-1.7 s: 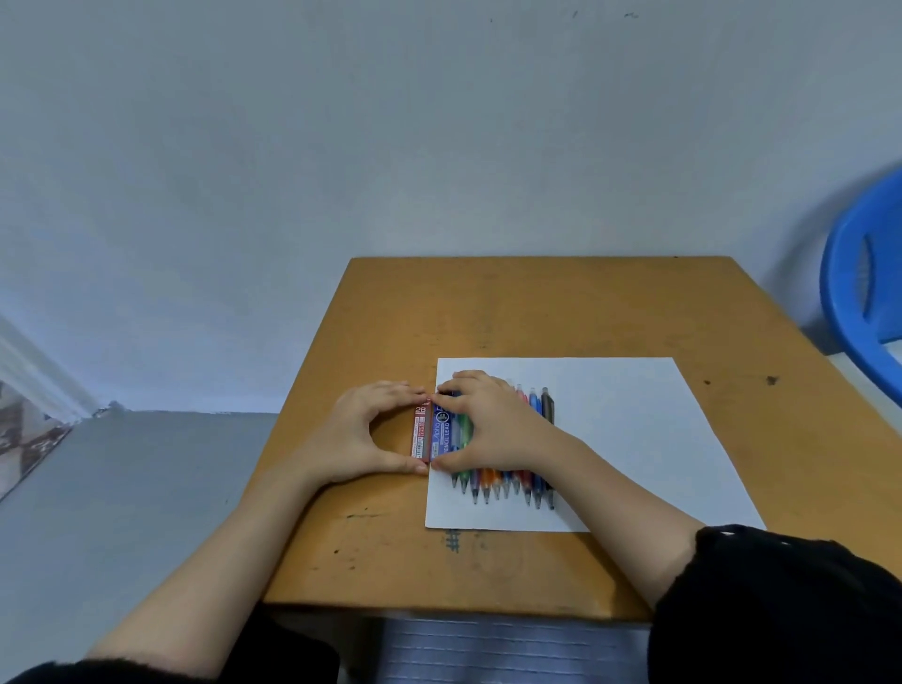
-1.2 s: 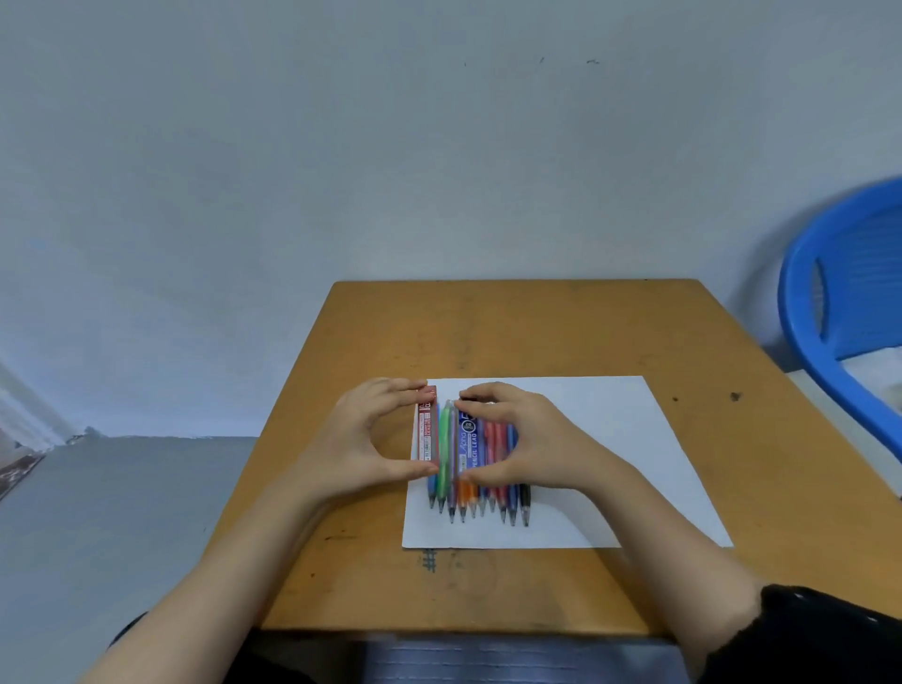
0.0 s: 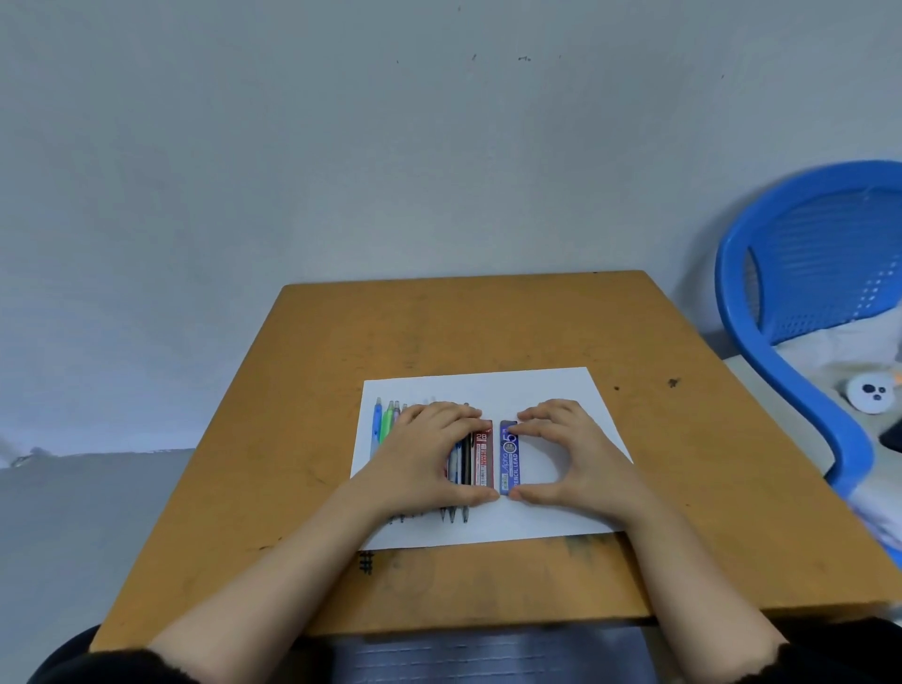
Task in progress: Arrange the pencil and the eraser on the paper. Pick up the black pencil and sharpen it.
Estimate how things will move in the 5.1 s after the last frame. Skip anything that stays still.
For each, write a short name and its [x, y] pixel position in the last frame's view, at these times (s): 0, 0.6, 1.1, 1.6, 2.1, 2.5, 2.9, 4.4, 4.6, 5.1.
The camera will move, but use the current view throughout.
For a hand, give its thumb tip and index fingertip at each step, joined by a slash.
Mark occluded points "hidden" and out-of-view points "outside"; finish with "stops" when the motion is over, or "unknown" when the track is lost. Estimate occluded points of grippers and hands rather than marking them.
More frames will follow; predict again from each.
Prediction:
red pencil lead case: [482, 458] [461, 446] stops
blue pencil lead case: [509, 456] [482, 446] stops
black mechanical pencil: [467, 460] [467, 460] [467, 460] [467, 460] [467, 460] [410, 465] [401, 457] [438, 429] [442, 426] [433, 416]
small gray pencil cap: hidden hidden hidden [436, 402] [436, 402] [439, 393] [442, 383] [499, 399] [501, 397] [532, 380]
left hand: [497, 493]/[492, 416] [475, 475]/[469, 408] [468, 467]/[464, 406] [377, 427]/[372, 396] [337, 427]/[343, 391] [346, 430]/[346, 394] [347, 429]/[345, 393] [430, 433]/[428, 419] [426, 430]/[427, 411] [411, 426]/[412, 408]
right hand: [509, 495]/[502, 425] [484, 477]/[475, 411] [477, 473]/[473, 413] [466, 461]/[466, 403] [422, 458]/[441, 384] [422, 457]/[434, 395] [418, 434]/[434, 378] [501, 394]/[499, 395] [502, 392]/[499, 394] [533, 374]/[530, 379]

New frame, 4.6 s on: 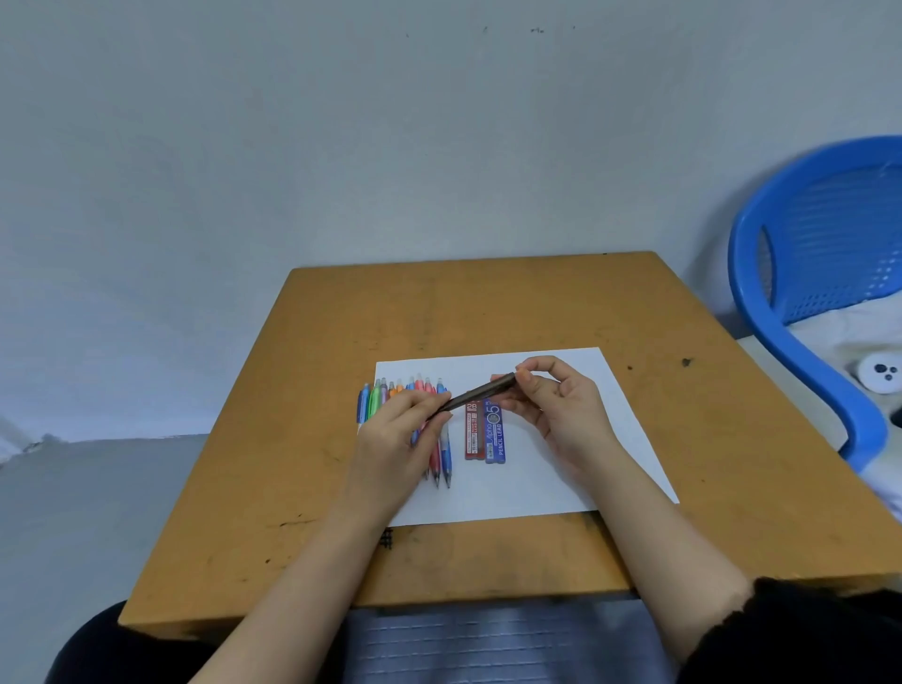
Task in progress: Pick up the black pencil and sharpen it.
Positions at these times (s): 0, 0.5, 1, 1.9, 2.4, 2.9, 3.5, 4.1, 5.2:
black mechanical pencil: [472, 395] [463, 388] [455, 382] [462, 389] [459, 387] [458, 385] [451, 381] [433, 405] [543, 436]
small gray pencil cap: [517, 375] [548, 358] [514, 401] stops
tiny pencil eraser plug: hidden [504, 371] [497, 366] [507, 376] [524, 369] [523, 406] hidden hidden [521, 409]
left hand: [443, 408]/[443, 389] [427, 405]/[427, 387] [417, 408]/[420, 385] [425, 403]/[426, 384] [424, 400]/[424, 384] [424, 402]/[423, 384] [430, 403]/[429, 384] [425, 405]/[420, 389] [433, 414]/[428, 377]
right hand: [518, 370]/[515, 372] [549, 352]/[546, 357] [513, 396]/[516, 395] [514, 376]/[510, 370] [530, 367]/[525, 370] [524, 396]/[522, 404] [493, 382]/[494, 357] [452, 355]/[462, 327] [539, 380]/[532, 364]

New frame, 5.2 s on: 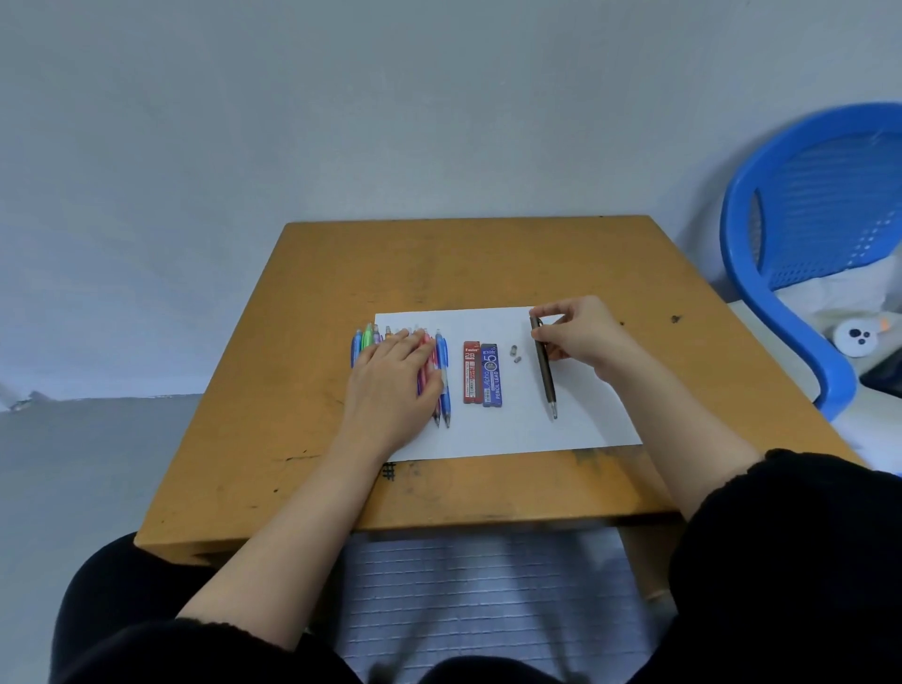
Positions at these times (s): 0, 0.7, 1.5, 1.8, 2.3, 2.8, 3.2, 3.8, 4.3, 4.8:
blue pencil lead case: [490, 375] [490, 375] [490, 375] [490, 375] [490, 371] [489, 358] [482, 355] [476, 368] [481, 363] [486, 371]
black mechanical pencil: [544, 365] [542, 372] [530, 383] stops
left hand: [433, 360]/[428, 327] [433, 362]/[426, 330] [414, 354]/[425, 354] [398, 352]/[399, 337] [391, 351]/[368, 318] [393, 352]/[379, 323] [422, 363]/[428, 350] [475, 380]/[463, 345] [465, 377]/[459, 350] [468, 384]/[461, 355]
right hand: [535, 332]/[529, 317] [535, 341]/[534, 325] [520, 326]/[512, 313] [474, 364]/[481, 317] [478, 401]/[482, 333] [477, 402]/[481, 329] [477, 353]/[478, 314] [488, 351]/[507, 339] [509, 369]/[514, 339] [519, 377]/[507, 348]

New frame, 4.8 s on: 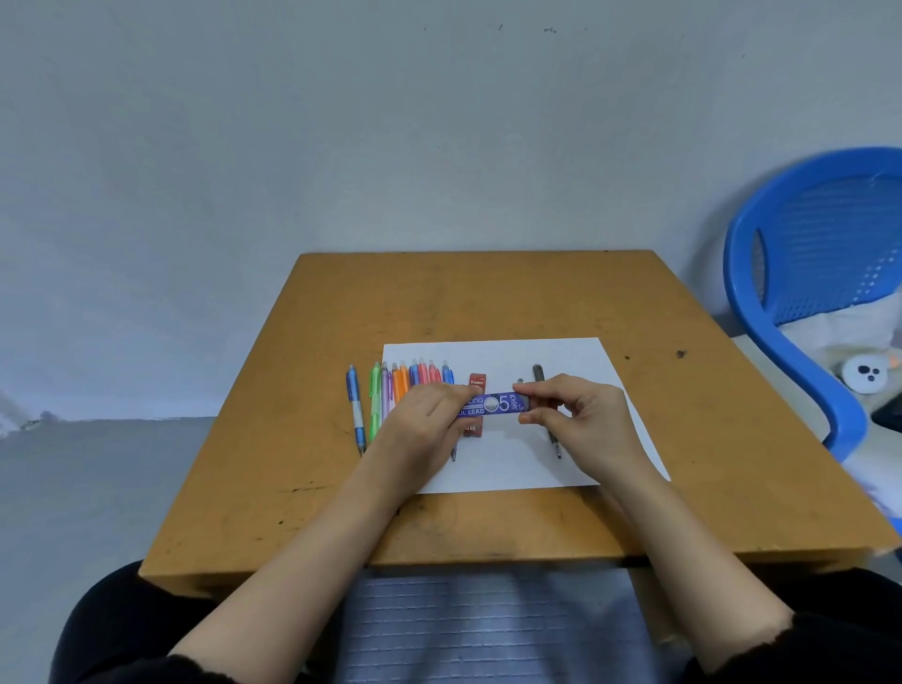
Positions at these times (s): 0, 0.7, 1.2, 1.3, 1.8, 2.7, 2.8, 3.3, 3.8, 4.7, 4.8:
blue pencil lead case: [492, 405] [490, 401] [483, 376] [484, 360] [459, 372] [481, 373] [484, 374] [484, 378] stops
left hand: [474, 418]/[468, 388] [474, 410]/[466, 385] [470, 400]/[459, 369] [457, 389]/[455, 357] [379, 366]/[430, 359] [357, 373]/[441, 380] [357, 373]/[442, 381] [358, 372]/[444, 381] [363, 372]/[447, 384] [380, 374]/[455, 388] [379, 375]/[456, 389]
right hand: [524, 411]/[513, 382] [533, 393]/[509, 383] [481, 380]/[476, 360] [484, 361]/[475, 343] [484, 387]/[458, 340] [520, 376]/[499, 342] [521, 374]/[491, 349] [522, 376]/[486, 355] [517, 373]/[482, 359] [517, 376]/[485, 361] [521, 377]/[494, 347]

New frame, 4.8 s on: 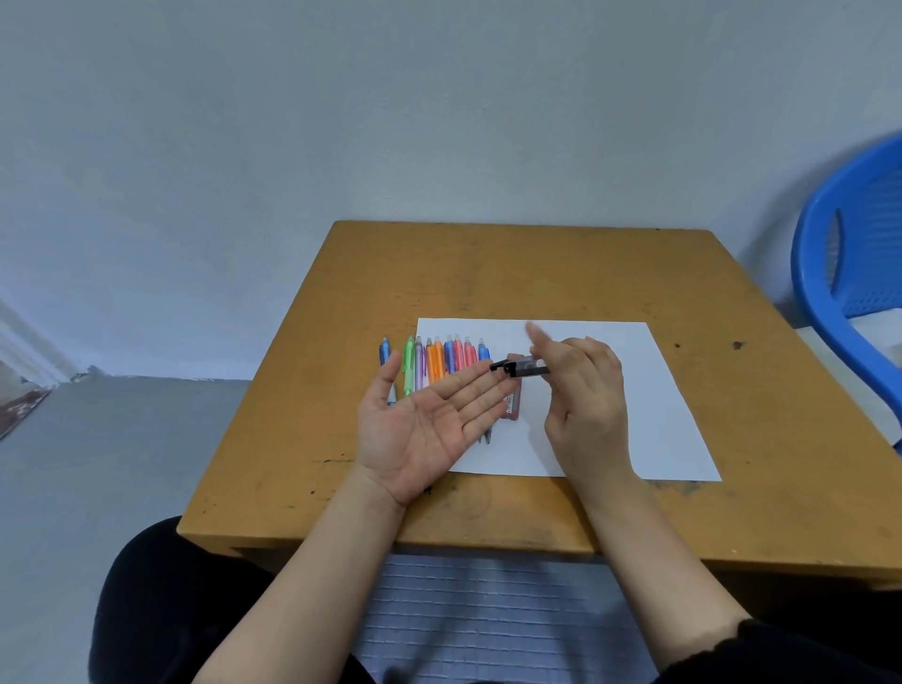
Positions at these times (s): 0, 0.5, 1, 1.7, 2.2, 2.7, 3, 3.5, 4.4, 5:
left hand: [417, 351]/[495, 369] [413, 349]/[492, 369] [412, 350]/[491, 371] [408, 350]/[488, 370] [407, 349]/[488, 367] [475, 376]/[492, 368] [489, 371]/[495, 374] [491, 365]/[496, 372] stops
right hand: [566, 361]/[540, 327] [552, 368]/[520, 345] [560, 362]/[530, 331] [570, 359]/[534, 332] [560, 368]/[525, 348] [568, 361]/[530, 338] [566, 357]/[532, 338] [563, 359]/[530, 338] [569, 360]/[527, 343] [568, 360]/[533, 340]

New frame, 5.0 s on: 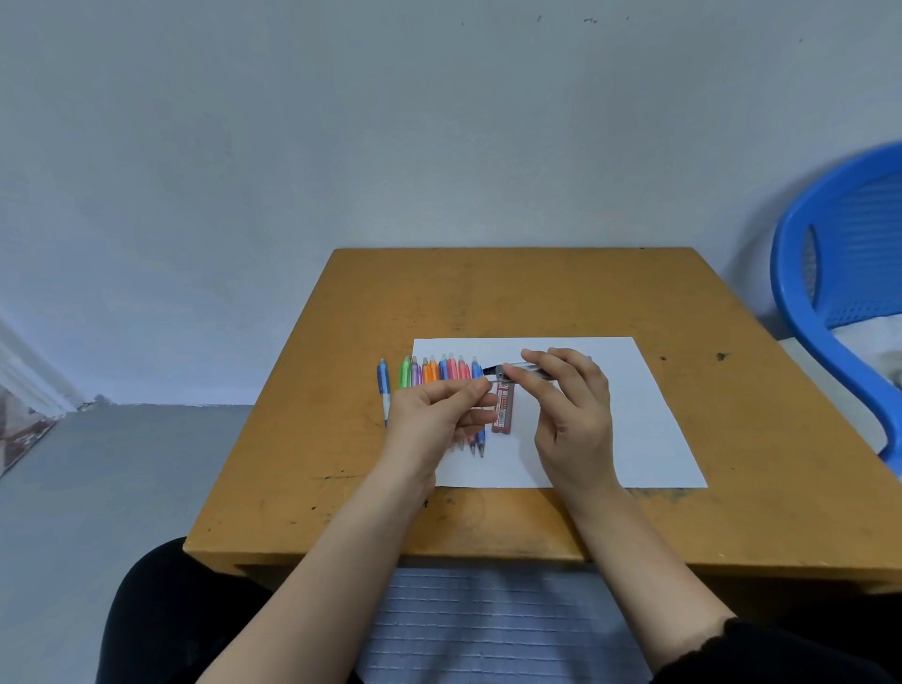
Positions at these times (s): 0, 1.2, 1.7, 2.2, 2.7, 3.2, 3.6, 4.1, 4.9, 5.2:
blue pencil lead case: [523, 371] [526, 366] [525, 365] [564, 356] [575, 363] [570, 364] [559, 379] [531, 384] [530, 420] [528, 415]
left hand: [484, 378]/[490, 383] [481, 376]/[478, 368] [481, 370]/[485, 361] [447, 380]/[449, 371] [437, 389]/[432, 364] stops
right hand: [553, 373]/[520, 356] [555, 375]/[529, 353] [556, 378]/[529, 351] [580, 375]/[565, 340] [564, 373]/[588, 324] [552, 374]/[583, 327] [547, 371]/[562, 332] [536, 380]/[538, 337] [528, 415]/[528, 389] [524, 428]/[524, 401]

